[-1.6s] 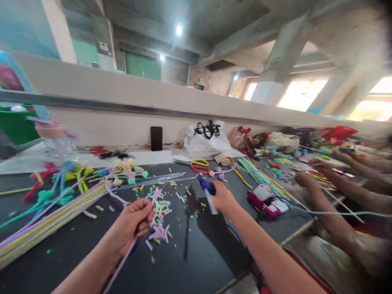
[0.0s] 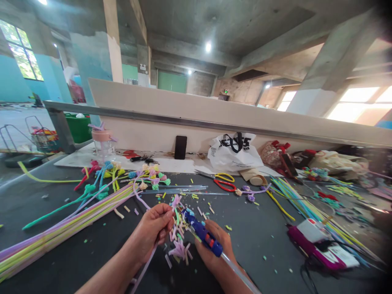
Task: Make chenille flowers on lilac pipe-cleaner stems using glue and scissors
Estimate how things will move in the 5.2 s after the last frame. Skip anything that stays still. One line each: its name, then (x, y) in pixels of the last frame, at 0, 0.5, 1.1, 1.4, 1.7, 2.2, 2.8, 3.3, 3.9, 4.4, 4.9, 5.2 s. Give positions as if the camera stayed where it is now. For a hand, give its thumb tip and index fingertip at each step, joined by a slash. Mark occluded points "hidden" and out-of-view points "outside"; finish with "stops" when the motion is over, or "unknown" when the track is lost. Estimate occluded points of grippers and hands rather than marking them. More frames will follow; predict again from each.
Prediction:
blue hot glue gun: (202, 232) (204, 230) (197, 220) (237, 215) (246, 221) (251, 224) stops
lilac pipe-cleaner flower stem: (156, 247) (157, 247) (157, 248) (157, 247) (156, 250) (154, 241) (155, 234) (153, 237) (155, 243) stops
left hand: (175, 211)/(170, 217) (177, 213)/(171, 220) (176, 216)/(171, 223) (175, 217)/(170, 222) (176, 217)/(171, 222) (172, 211)/(166, 216) (169, 206)/(166, 209) (169, 208)/(165, 211) (173, 213)/(168, 217) (173, 213)/(171, 216) (171, 213)/(169, 216) (171, 214)/(167, 216)
right hand: (199, 238)/(200, 239) (201, 235)/(203, 237) (202, 231)/(203, 226) (243, 227)/(241, 213) (257, 232)/(253, 219) (192, 207)/(187, 207) (190, 208)/(185, 208) (181, 225)/(176, 228) (183, 220)/(179, 219) (187, 209)/(185, 206) (193, 207)/(188, 206) (183, 219)/(179, 219)

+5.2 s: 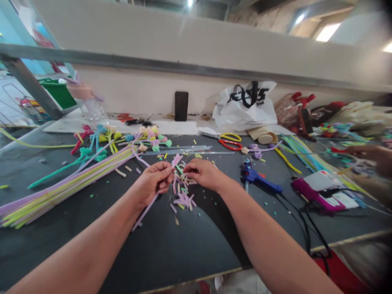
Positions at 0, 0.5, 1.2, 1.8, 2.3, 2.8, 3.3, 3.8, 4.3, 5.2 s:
lilac pipe-cleaner flower stem: (156, 196) (156, 196) (157, 199) (158, 200) (156, 202) (155, 204) (155, 203) (156, 202) (157, 201) (164, 199)
short lilac pipe-cleaner piece: hidden (186, 193) (192, 164) (188, 169) (188, 171) (188, 175) (187, 176) hidden hidden hidden
left hand: (173, 170)/(170, 172) (174, 170)/(170, 172) (177, 172)/(175, 176) (181, 176)/(177, 180) (181, 179)/(179, 182) (183, 184)/(182, 187) (184, 185)/(182, 187) (180, 180)/(178, 184) (180, 179)/(178, 183) (182, 175)/(177, 180)
right hand: (188, 175)/(184, 175) (189, 193)/(188, 196) (199, 163)/(198, 164) (194, 170)/(194, 172) (193, 171)/(193, 174) (192, 172)/(193, 175) (192, 174)/(192, 176) (197, 161)/(192, 159) (189, 172)/(185, 170) (192, 160)/(188, 165)

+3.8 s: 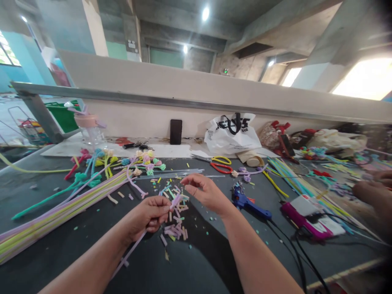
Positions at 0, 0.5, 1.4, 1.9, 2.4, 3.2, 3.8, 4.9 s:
lilac pipe-cleaner flower stem: (145, 232) (146, 231) (153, 228) (148, 232) (151, 227) (165, 224) (168, 229) (174, 232)
left hand: (170, 207)/(168, 211) (170, 206)/(168, 210) (172, 202)/(167, 207) (168, 198)/(165, 202) (168, 196)/(167, 203) (167, 194)/(165, 194) (168, 195)/(170, 199) (174, 201)/(171, 197)
right hand: (186, 188)/(182, 185) (179, 198)/(175, 197) (181, 186)/(178, 191) (175, 198)/(173, 195) (180, 190)/(176, 182) (161, 206)/(166, 219) (161, 211)/(168, 222) (171, 207)/(174, 218)

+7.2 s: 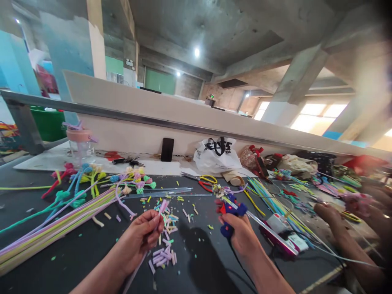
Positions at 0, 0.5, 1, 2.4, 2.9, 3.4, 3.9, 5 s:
blue hot glue gun: (232, 211) (191, 225) (190, 229) (189, 231) (190, 233) (186, 234) (222, 211) (224, 212)
lilac pipe-cleaner flower stem: (146, 252) (144, 242) (145, 241) (156, 219) (156, 220) (150, 237) (143, 258) (137, 256)
left hand: (160, 217)/(158, 224) (156, 211)/(154, 217) stops
right hand: (222, 214)/(217, 205) (180, 228)/(181, 234) (178, 228)/(181, 236) (178, 230)/(185, 241) (178, 231)/(184, 242) (177, 234)/(183, 245) (220, 220)/(223, 214) (184, 211)/(181, 206)

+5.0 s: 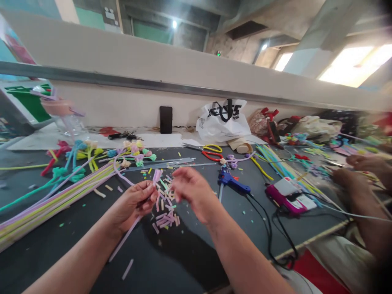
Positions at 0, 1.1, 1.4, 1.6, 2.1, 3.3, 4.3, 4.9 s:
lilac pipe-cleaner flower stem: (137, 221) (141, 215) (141, 217) (142, 220) (145, 223) (142, 226) (144, 225) (138, 225)
left hand: (155, 186)/(152, 194) (156, 186)/(153, 193) (158, 187)/(155, 193) (161, 189)/(157, 195) (166, 192)/(164, 199) (167, 196)/(162, 203) (167, 193)/(166, 200) (160, 190)/(155, 197)
right hand: (185, 179)/(181, 174) (180, 191)/(177, 193) (177, 183)/(178, 186) (177, 180)/(180, 180) (178, 183)/(180, 183) (174, 186)/(178, 186) (183, 175)/(181, 175) (188, 179)/(184, 179)

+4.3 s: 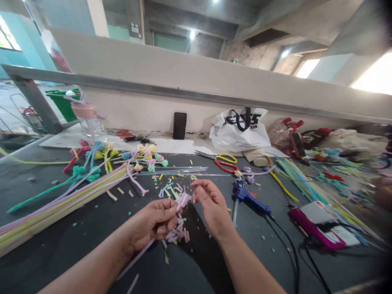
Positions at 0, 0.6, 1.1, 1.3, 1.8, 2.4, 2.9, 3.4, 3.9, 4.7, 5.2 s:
lilac pipe-cleaner flower stem: (153, 240) (146, 239) (148, 234) (150, 233) (150, 231) (151, 235) (151, 239) (150, 240) (151, 239) (147, 243) (148, 247)
short lilac pipe-cleaner piece: hidden hidden hidden hidden hidden (188, 197) (183, 205) (182, 205) (184, 204) (184, 200) (183, 205)
left hand: (178, 207)/(177, 214) (171, 203)/(166, 210) (170, 199)/(164, 206) (171, 201)/(166, 207) (171, 200)/(166, 206) (177, 206)/(173, 211) (179, 211)/(174, 216) (180, 211)/(175, 216) (181, 212)/(175, 216) (177, 209)/(174, 213) (178, 209)/(176, 214)
right hand: (196, 188)/(194, 187) (200, 192)/(195, 191) (204, 193)/(201, 193) (200, 195)/(196, 193) (184, 216)/(179, 220) (193, 193)/(197, 194) (186, 201)/(188, 203) (185, 202)/(187, 203) (187, 199)/(186, 201) (188, 194)/(185, 195) (184, 197)/(184, 201)

